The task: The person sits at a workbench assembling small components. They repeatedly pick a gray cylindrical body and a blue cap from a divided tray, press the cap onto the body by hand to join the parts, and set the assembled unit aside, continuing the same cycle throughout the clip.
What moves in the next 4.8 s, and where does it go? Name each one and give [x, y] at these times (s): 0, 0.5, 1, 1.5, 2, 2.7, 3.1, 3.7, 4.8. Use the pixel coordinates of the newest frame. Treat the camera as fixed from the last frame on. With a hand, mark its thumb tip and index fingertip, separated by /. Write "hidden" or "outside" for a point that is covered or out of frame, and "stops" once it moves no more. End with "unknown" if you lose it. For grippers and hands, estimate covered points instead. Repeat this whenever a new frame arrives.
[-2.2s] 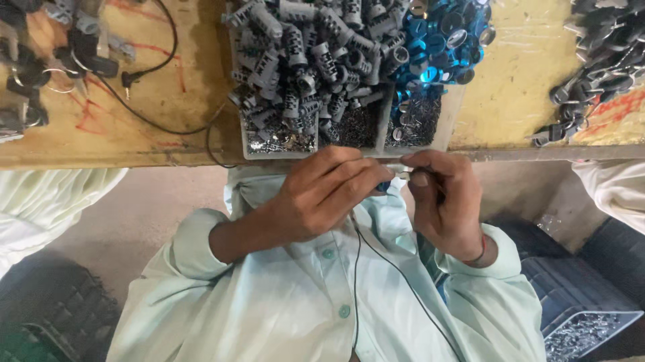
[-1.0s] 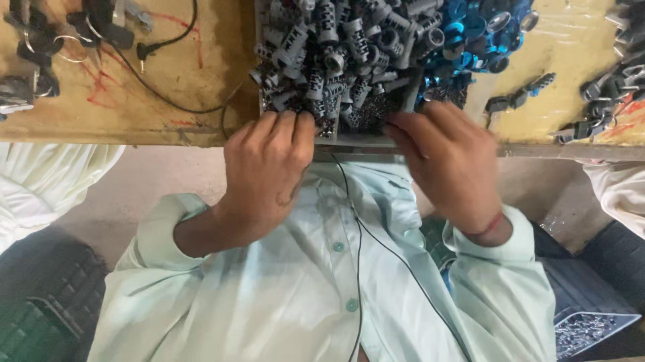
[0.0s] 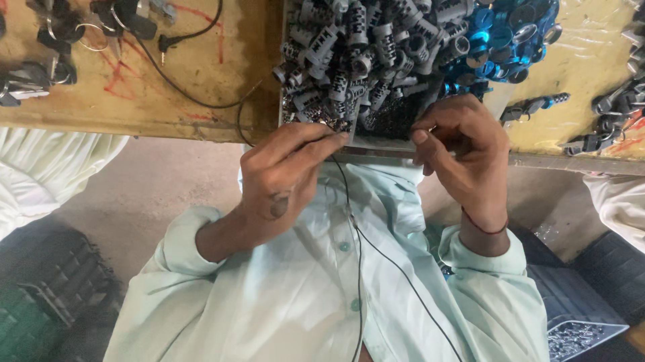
left hand: [327, 149]/[343, 136] [395, 162]/[409, 146] [396, 167]/[416, 155] [392, 178]/[396, 166] [389, 179]/[394, 171] [394, 183]/[400, 173] [398, 184]/[406, 173] [407, 181]/[408, 170] [386, 198]/[390, 188]
right hand: [420, 133]/[424, 127] [424, 154]/[420, 151] [427, 160]/[417, 158] [407, 172]/[417, 151] [454, 135]/[467, 129] [467, 136]/[473, 134] [470, 135]/[479, 132] [426, 179]/[437, 170] [399, 204]/[405, 188]

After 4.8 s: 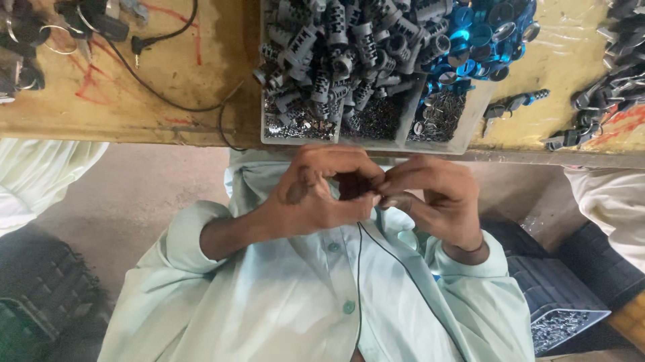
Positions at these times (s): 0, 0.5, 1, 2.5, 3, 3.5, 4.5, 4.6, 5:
gray lock cylinder with blue cap: hidden hidden hidden [404, 182] [390, 180] [402, 183] hidden hidden hidden
left hand: [372, 198]/[376, 188] [374, 211]/[374, 203] [374, 183]/[366, 175] [383, 186]/[385, 182] [388, 195]/[407, 170] [398, 191]/[411, 169] [339, 170]/[333, 163] [319, 144]/[315, 134] [304, 137]/[299, 137]
right hand: [386, 203]/[391, 187] [363, 137]/[371, 121] [394, 166]/[391, 156] [425, 178]/[419, 170] [397, 182]/[405, 157] [486, 133]/[510, 118] [442, 139]/[488, 95] [410, 144]/[422, 128] [395, 138]/[390, 122]

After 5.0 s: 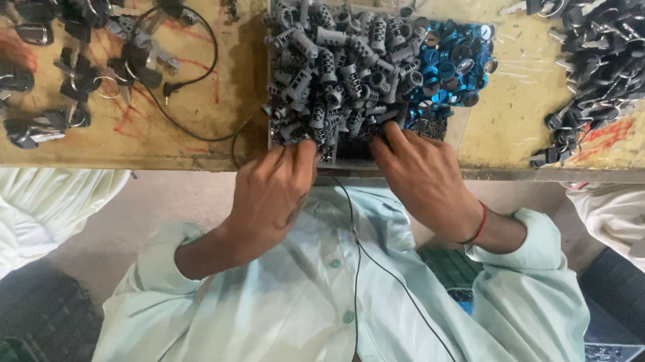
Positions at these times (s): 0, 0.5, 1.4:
left hand: [307, 165]/[303, 165] [351, 180]/[352, 168] [363, 175]/[377, 159]
right hand: [390, 164]/[384, 149] [388, 166]/[390, 158] [389, 169]/[387, 164]

